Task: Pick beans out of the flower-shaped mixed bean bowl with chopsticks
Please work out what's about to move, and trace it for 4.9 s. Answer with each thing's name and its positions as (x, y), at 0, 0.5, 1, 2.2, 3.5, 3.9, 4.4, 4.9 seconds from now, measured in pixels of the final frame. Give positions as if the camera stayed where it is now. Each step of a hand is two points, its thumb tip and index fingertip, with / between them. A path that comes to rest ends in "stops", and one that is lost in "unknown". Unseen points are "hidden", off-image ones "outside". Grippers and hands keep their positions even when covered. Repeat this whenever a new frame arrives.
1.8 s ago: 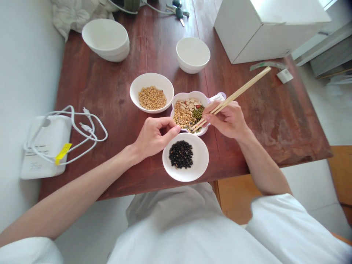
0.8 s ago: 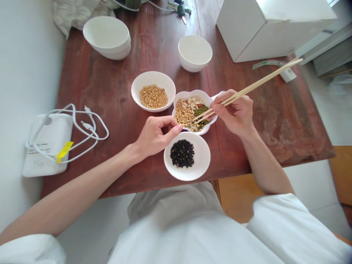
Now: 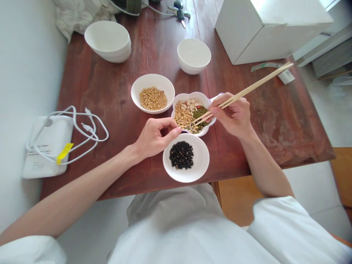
pair of wooden chopsticks: (239, 96) (231, 100) (228, 100) (232, 100) (232, 101) (233, 99) (252, 91) (238, 98)
right hand: (211, 112)/(210, 112) (206, 115)/(207, 114) (206, 114)/(205, 115) (204, 116)/(205, 116) (205, 117)/(205, 116) (204, 117)/(205, 115) (224, 109)/(223, 108) (211, 113)/(211, 115)

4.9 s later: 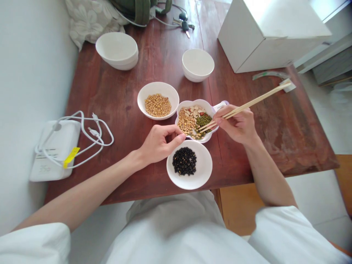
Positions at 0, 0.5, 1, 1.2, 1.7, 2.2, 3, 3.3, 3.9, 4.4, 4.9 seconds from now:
pair of wooden chopsticks: (242, 108) (239, 109) (238, 110) (238, 110) (241, 108) (262, 105) (240, 106) stops
right hand: (215, 121)/(215, 123) (213, 124)/(213, 124) (213, 125)/(213, 125) (213, 125)/(213, 127) (214, 124)/(215, 123) (236, 121)/(235, 119) (216, 124)/(216, 125) stops

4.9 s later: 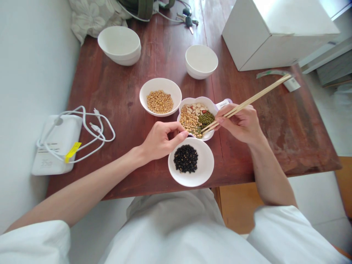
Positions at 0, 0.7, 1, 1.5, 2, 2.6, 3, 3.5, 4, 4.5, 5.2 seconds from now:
pair of wooden chopsticks: (243, 105) (243, 106) (243, 106) (243, 107) (244, 107) (244, 107) (244, 107) (262, 105) (275, 105) (257, 103) (254, 108)
right hand: (216, 123)/(216, 123) (216, 124)/(215, 124) (216, 124)/(217, 125) (216, 123)/(217, 125) (216, 123)/(216, 125) (216, 124)/(216, 126) (216, 123)/(216, 125) (228, 119)/(226, 120) (249, 116)/(249, 112) (225, 121)/(225, 120) (223, 120)/(220, 120)

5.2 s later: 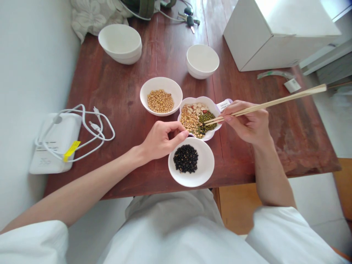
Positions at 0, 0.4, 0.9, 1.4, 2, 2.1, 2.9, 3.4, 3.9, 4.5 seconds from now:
pair of wooden chopsticks: (256, 108) (261, 106) (248, 108) (248, 107) (245, 110) (245, 110) (259, 109) (246, 113) (243, 112) (258, 106)
right hand: (224, 119)/(221, 119) (227, 120)/(224, 119) (218, 124)/(216, 122) (217, 123)/(216, 122) (216, 124)/(214, 124) (216, 125)/(215, 125) (227, 126)/(226, 123) (216, 126)/(213, 124) (214, 126)/(212, 125) (231, 120)/(230, 118)

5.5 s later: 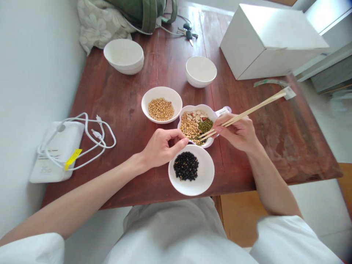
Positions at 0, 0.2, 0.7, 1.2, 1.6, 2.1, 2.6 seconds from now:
pair of wooden chopsticks: (241, 116) (241, 116) (227, 122) (227, 123) (225, 124) (253, 119) (237, 117)
right hand: (215, 132)/(214, 131) (216, 130)/(215, 130) (211, 130)/(211, 132) (211, 131)/(211, 134) (210, 133)/(209, 135) (234, 129)/(232, 127) (221, 127)/(219, 127)

